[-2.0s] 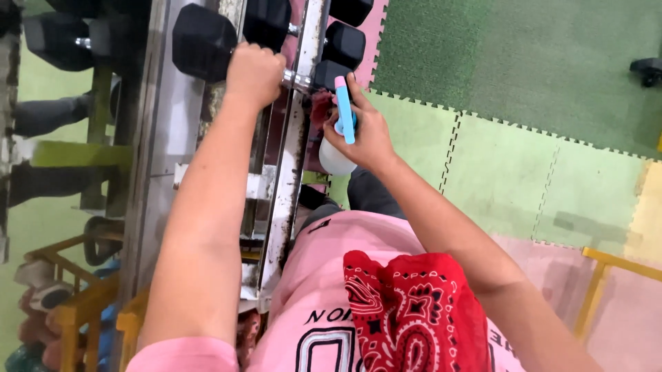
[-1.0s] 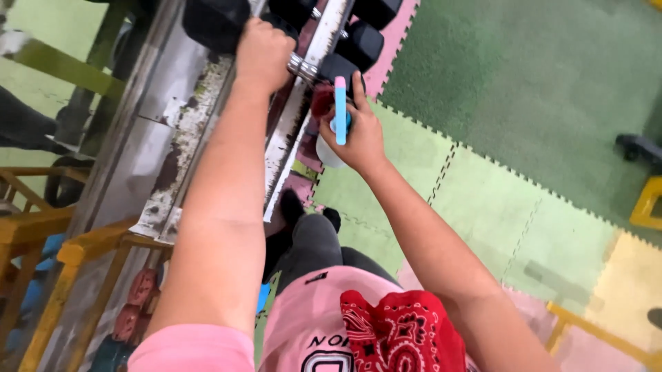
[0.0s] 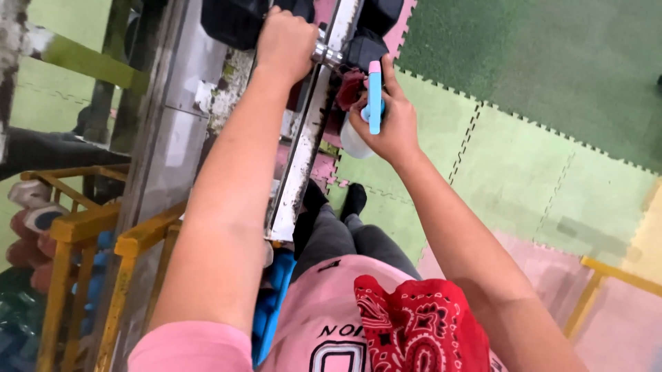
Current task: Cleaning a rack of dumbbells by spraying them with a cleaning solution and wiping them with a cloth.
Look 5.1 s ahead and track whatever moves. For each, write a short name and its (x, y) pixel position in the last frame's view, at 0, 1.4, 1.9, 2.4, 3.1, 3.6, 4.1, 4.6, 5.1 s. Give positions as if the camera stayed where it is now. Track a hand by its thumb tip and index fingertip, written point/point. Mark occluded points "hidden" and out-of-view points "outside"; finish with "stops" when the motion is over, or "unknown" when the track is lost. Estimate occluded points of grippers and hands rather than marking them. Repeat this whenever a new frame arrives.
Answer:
black hex dumbbell with chrome handle: (302, 39) (277, 127) (289, 139) (290, 139) (301, 143) stops
white spray bottle with blue and pink nozzle: (364, 121) (349, 197) (351, 219) (355, 217) (361, 219) (370, 206) (376, 210) (371, 219) (348, 190)
red and checkered cloth with blue trim: (351, 89) (334, 168) (334, 189) (334, 188) (337, 193) (352, 176) (357, 182) (408, 197) (352, 146)
left hand: (303, 51)/(304, 47) (283, 125)/(280, 120) (284, 134)/(286, 130) (284, 135)/(286, 131) (290, 153)/(307, 131) (351, 204)/(353, 180) (379, 221)/(358, 189) (382, 223)/(371, 201) (344, 173)/(325, 161)
right hand: (356, 111)/(363, 107) (338, 194)/(345, 188) (340, 214)/(345, 207) (344, 214)/(349, 208) (347, 216)/(352, 212) (354, 204)/(362, 193) (351, 213)/(366, 190) (416, 210)/(402, 176) (378, 175)/(348, 161)

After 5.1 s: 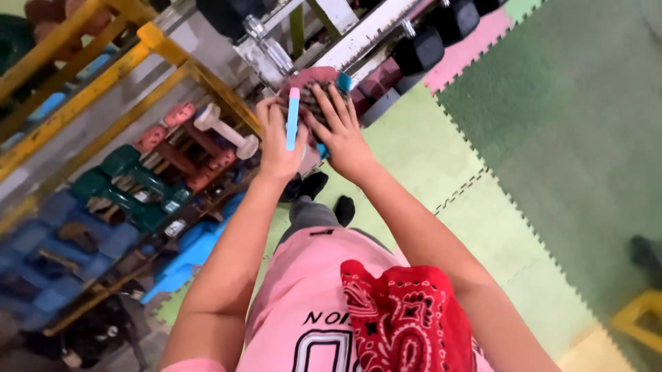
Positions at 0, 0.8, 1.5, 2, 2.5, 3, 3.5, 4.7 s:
white spray bottle with blue and pink nozzle: (298, 139) (287, 127) (282, 127) (283, 130) (287, 128) (303, 139) (351, 169) (302, 182)
red and checkered cloth with blue trim: (316, 98) (313, 108) (258, 58) (238, 21) (268, 58) (340, 96) (390, 151) (336, 192)
left hand: (300, 123)/(287, 102) (291, 111)/(280, 95) (302, 112)/(274, 97) (301, 117)/(276, 93) (303, 116)/(279, 102) (316, 124)/(294, 107) (360, 164)/(360, 138) (312, 189)/(329, 162)
right hand: (330, 139)/(305, 107) (338, 129)/(316, 104) (292, 76)/(255, 53) (273, 36)/outside (298, 74)/(261, 45) (357, 105)/(343, 89) (389, 160)/(388, 150) (323, 199)/(330, 185)

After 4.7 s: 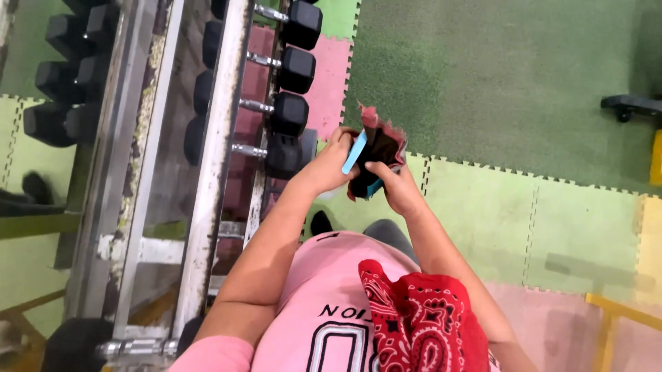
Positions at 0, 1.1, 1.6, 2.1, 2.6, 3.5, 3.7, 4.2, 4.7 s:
white spray bottle with blue and pink nozzle: (343, 167) (404, 89) (318, 81) (263, 90) (262, 79) (272, 73) stops
red and checkered cloth with blue trim: (378, 153) (419, 51) (356, 43) outside outside outside outside outside outside
left hand: (355, 167)/(354, 137) (411, 70)/(388, 45) (317, 55)/(302, 43) (276, 60)/(254, 24) (269, 56)/(259, 29) (273, 56)/(267, 41) (278, 58)/(268, 24) (276, 52)/(271, 43) (275, 52)/(269, 43)
right hand: (372, 164)/(368, 153) (427, 69)/(415, 61) (365, 57)/(351, 45) (274, 30)/outside (304, 8)/(290, 4) (303, 15)/outside (288, 29)/(262, 1) outside outside

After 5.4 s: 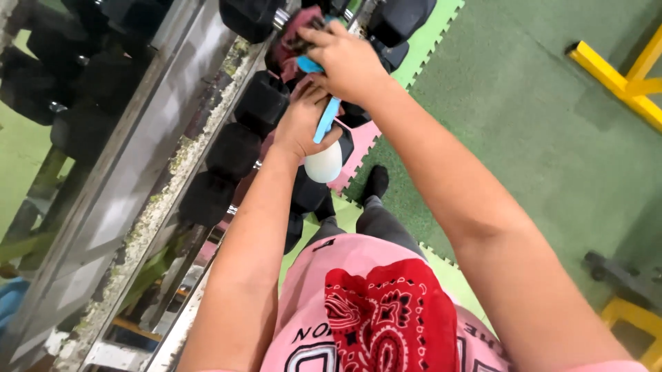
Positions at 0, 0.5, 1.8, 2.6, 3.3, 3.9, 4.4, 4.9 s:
red and checkered cloth with blue trim: (303, 41) (247, 9) hidden outside (305, 29) (298, 19) (333, 34) (348, 92)
left hand: (338, 129)/(338, 112) (346, 131)/(346, 85) (342, 126)/(349, 95) (347, 129)/(349, 66) (336, 128)/(336, 110) (332, 120)/(335, 101) (326, 122)/(330, 101) (329, 131)/(329, 103)
right hand: (316, 76)/(301, 48) (266, 48)/(248, 31) unknown

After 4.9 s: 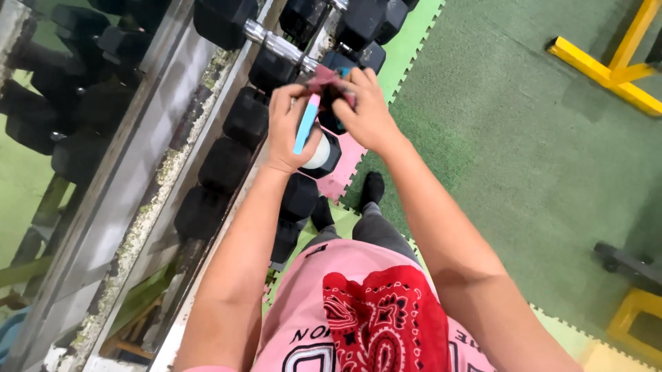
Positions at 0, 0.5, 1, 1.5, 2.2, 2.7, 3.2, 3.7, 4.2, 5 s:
black hex dumbbell with chrome handle: (279, 48) (279, 48) (279, 48) (278, 67) (270, 61) outside stops
white spray bottle with blue and pink nozzle: (312, 141) (328, 119) (342, 134) (336, 143) (322, 134) (289, 79) (280, 73) (297, 74) (301, 87) (310, 97)
red and checkered cloth with blue trim: (331, 87) (351, 117) (352, 117) (355, 122) (339, 109) (315, 80) (294, 9) outside (290, 25) (307, 37)
left hand: (315, 126)/(313, 99) (349, 110)/(320, 67) (319, 91)/(325, 58) (303, 56)/(290, 65) (289, 70)/(293, 65) (282, 94)/(287, 44) (291, 56)/(268, 23) (298, 59)/(296, 51) (307, 75)/(302, 60) (314, 85)/(309, 66)
right hand: (337, 104)/(334, 90) (328, 156)/(336, 98) (330, 150)/(346, 115) (324, 165)/(336, 128) (313, 152)/(324, 118) (278, 90)/(294, 45) (300, 19)/outside outside (307, 40)/(290, 17) (329, 38)/(314, 30)

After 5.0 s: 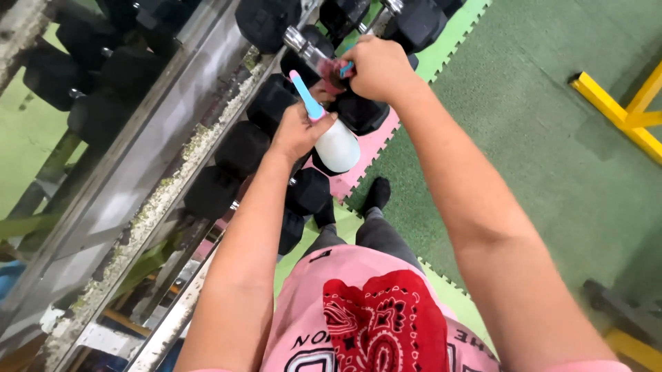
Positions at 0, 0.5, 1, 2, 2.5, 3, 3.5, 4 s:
red and checkered cloth with blue trim: (335, 72) (321, 54) (289, 23) (273, 1) (327, 42) (359, 67) (363, 72) (366, 37)
left hand: (334, 119)/(332, 100) (338, 119)/(335, 95) (341, 119)/(335, 83) (341, 117)/(337, 76) (348, 117)/(336, 98) (345, 116)/(336, 96) (334, 117)/(328, 76) (335, 114)/(329, 75)
right hand: (356, 77)/(343, 67) (348, 83)/(324, 58) (290, 34)/(283, 19) (303, 18)/outside (343, 68)/(331, 33) (381, 95)/(359, 70) (376, 113)/(351, 88) (380, 80)/(366, 49)

